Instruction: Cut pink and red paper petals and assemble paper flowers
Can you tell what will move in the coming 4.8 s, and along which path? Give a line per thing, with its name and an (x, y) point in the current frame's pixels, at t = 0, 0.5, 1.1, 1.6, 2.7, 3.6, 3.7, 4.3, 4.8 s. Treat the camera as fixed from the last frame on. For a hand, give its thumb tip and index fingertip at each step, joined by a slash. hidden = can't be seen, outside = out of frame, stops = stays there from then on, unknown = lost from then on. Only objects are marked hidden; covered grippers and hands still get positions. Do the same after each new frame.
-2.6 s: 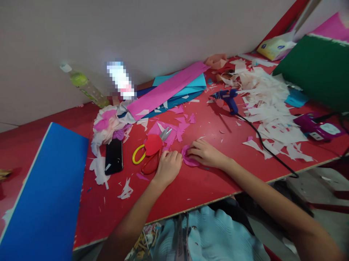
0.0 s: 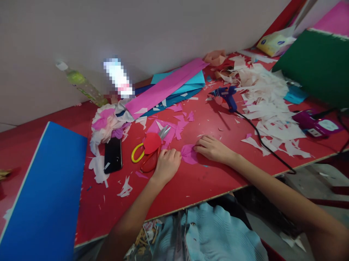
pleated pink paper petal: (189, 154) (185, 149) (185, 150) (184, 150) (184, 149) stops
right hand: (198, 149)/(195, 151) (194, 153)/(191, 153) (189, 156)/(189, 156) (189, 154)/(190, 156) (192, 153)/(192, 154) (195, 153)/(193, 154) (192, 155)/(190, 156) (189, 155)/(189, 156) (189, 155)/(189, 156)

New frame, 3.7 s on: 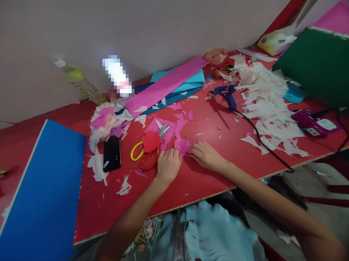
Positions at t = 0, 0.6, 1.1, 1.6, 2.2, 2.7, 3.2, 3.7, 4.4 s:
right hand: (191, 154)/(189, 155) (188, 154)/(188, 155) (188, 154)/(188, 155) (187, 154)/(188, 154) (187, 152)/(188, 153) (189, 152)/(189, 152) (190, 151)/(192, 152) (192, 152)/(192, 151) (183, 152)/(184, 153)

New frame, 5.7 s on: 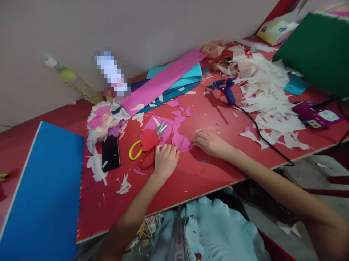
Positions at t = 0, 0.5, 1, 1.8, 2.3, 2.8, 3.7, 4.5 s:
pleated pink paper petal: (182, 143) (180, 142) (180, 142) (181, 143) (180, 143) (180, 143) (181, 142) (180, 133)
left hand: (178, 151)/(176, 153) (178, 151)/(177, 153) (178, 151)/(176, 153) (177, 151)/(176, 153) (122, 87)/(116, 79) (121, 91)/(121, 79) (173, 152)/(171, 150) (168, 143)/(169, 145)
right hand: (194, 144)/(193, 145) (188, 145)/(187, 147) (190, 146)/(189, 146) (190, 144)/(189, 146) (189, 143)/(189, 146) (189, 143)/(189, 146) (189, 145)/(189, 147) (190, 117)/(177, 131)

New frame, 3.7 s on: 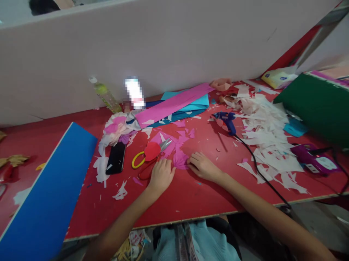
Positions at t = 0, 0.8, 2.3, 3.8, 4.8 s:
pleated pink paper petal: (181, 160) (181, 152) (175, 158) (177, 160) (174, 159)
left hand: (173, 167)/(171, 166) (169, 159)/(170, 161) (167, 160)/(166, 162) stops
right hand: (189, 164)/(188, 166) (193, 140)/(179, 149) (182, 158)/(175, 158) unknown

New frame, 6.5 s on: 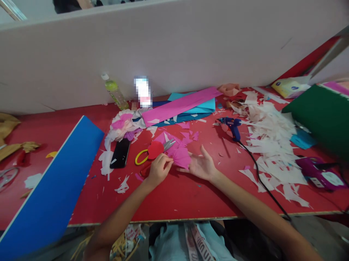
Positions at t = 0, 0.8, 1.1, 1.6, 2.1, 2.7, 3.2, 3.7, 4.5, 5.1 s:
pleated pink paper petal: (182, 157) (181, 157) (182, 158) (185, 164) (184, 163) (184, 164) (186, 166) (185, 167) (186, 167) (190, 162)
left hand: (171, 162)/(172, 163) (171, 160)/(172, 162) (172, 162)/(174, 161) (173, 167)/(176, 165) (174, 167)/(175, 166) (175, 168)/(174, 168) (176, 168)/(177, 166) (175, 166)/(177, 165) (176, 167)/(177, 165) (175, 156)/(176, 151)
right hand: (199, 145)/(180, 151) (197, 144)/(180, 152) (198, 143)/(181, 151) (198, 144)/(180, 152) (197, 145)/(181, 154) (195, 145)/(186, 150) (201, 142)/(196, 142) stops

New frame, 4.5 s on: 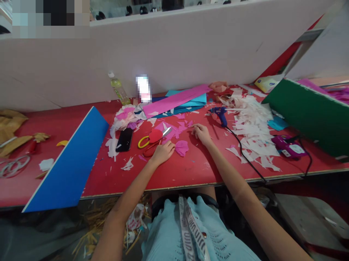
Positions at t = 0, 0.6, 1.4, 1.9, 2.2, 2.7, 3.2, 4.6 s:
red paper petal: (155, 136) (155, 136) (151, 132) (136, 131) stops
left hand: (174, 148)/(175, 148) (173, 139)/(173, 136) (157, 136)/(160, 131) (148, 136)/(146, 129) (154, 137)/(150, 134) (156, 145)/(150, 143) (153, 141)/(149, 137) (164, 130)/(167, 125)
right hand: (195, 127)/(191, 128) (195, 127)/(190, 128) (195, 126)/(191, 128) (195, 126)/(191, 128) (194, 126)/(191, 128) (195, 127)/(191, 128) (176, 132)/(170, 127) (177, 133)/(173, 131)

